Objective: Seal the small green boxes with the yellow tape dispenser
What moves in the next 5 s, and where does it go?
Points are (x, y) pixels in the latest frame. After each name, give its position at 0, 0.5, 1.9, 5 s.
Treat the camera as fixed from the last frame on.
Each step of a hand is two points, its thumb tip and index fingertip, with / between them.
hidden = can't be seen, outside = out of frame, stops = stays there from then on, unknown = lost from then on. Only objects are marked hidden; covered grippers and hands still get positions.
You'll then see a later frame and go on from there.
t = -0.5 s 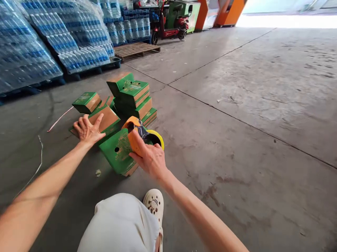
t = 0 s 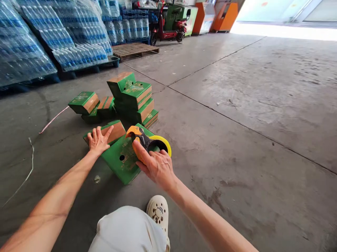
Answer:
yellow tape dispenser: (147, 142) (148, 142) (162, 125) (132, 129)
small green box: (107, 134) (101, 128) (96, 126) (96, 126)
large green box with holes: (125, 157) (125, 157) (130, 147) (109, 143)
left hand: (112, 140)/(112, 125) (112, 141)/(112, 129) (117, 153)/(115, 151) (109, 152)/(94, 145)
right hand: (139, 161)/(137, 142) (139, 162)/(136, 142) (157, 129)/(169, 114) (128, 134)/(138, 123)

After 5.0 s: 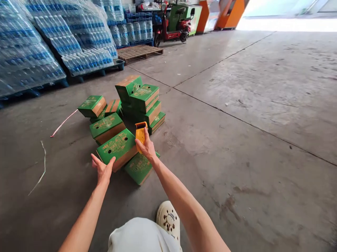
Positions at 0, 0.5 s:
yellow tape dispenser: (141, 135) (190, 172)
left hand: (117, 158)/(101, 151) (126, 155)/(114, 148)
right hand: (137, 141)/(146, 128) (186, 180)/(192, 159)

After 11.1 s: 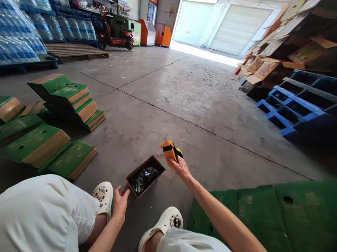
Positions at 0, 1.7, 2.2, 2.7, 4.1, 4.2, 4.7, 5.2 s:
yellow tape dispenser: (171, 153) (170, 182) (170, 186) (170, 184) (175, 174) (175, 174) (176, 175) (177, 177)
small green box with dark contents: (145, 176) (151, 184) stops
left hand: (126, 185)/(120, 182) (145, 175)/(134, 162) (160, 199)/(158, 191) (146, 184)/(152, 179) (141, 187)/(144, 177) (139, 188)/(141, 177) (141, 192)/(144, 182) (148, 191)/(144, 181)
right hand: (169, 157)/(171, 160) (163, 185)/(170, 188) (164, 185)/(168, 189) (164, 185)/(169, 191) (169, 183)/(177, 179) (168, 183)/(177, 179) (169, 182)/(176, 179) (169, 183)/(175, 181)

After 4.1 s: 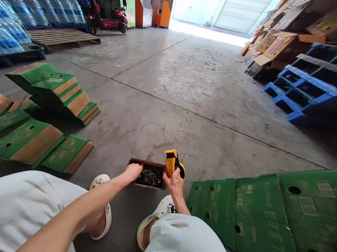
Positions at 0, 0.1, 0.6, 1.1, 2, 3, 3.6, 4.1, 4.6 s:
yellow tape dispenser: (173, 164) (173, 164) (174, 165) (175, 166) (173, 166) (172, 165) (171, 165) (169, 168) (169, 171)
left hand: (139, 177)/(141, 167) (137, 178)/(139, 167) (138, 182)/(142, 172) (145, 181)/(142, 171) (154, 179)/(154, 180) (149, 178)/(154, 180) (146, 184)/(151, 181) (127, 168)/(124, 160) (136, 161)/(136, 159)
right hand: (166, 172)/(175, 168) (166, 172)/(175, 168) (166, 172)/(174, 169) (167, 173)/(173, 170) (166, 173)/(173, 170) (165, 173)/(172, 171) (163, 173)/(170, 172) (161, 175)/(169, 175) (161, 176)/(167, 179)

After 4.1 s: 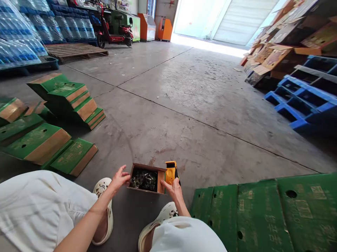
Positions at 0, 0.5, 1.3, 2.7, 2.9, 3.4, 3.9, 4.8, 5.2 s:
yellow tape dispenser: (171, 174) (170, 177) (173, 176) (164, 167) (164, 166) (164, 164) (149, 172) (170, 166) (165, 168)
left hand: (129, 172)/(127, 164) (139, 166)/(138, 163) (135, 175)/(137, 163) (149, 186)/(149, 170) (151, 185)/(148, 169) (143, 177)/(147, 167) (143, 176)/(143, 167) (147, 182)/(149, 180) (146, 178)/(149, 173)
right hand: (162, 180)/(170, 180) (162, 182)/(168, 184) (164, 187)/(173, 179) (159, 182)/(168, 168) (159, 180)/(168, 167) (164, 168)/(168, 170) (150, 171)/(154, 175) (180, 164)/(172, 169) (173, 166)/(166, 171)

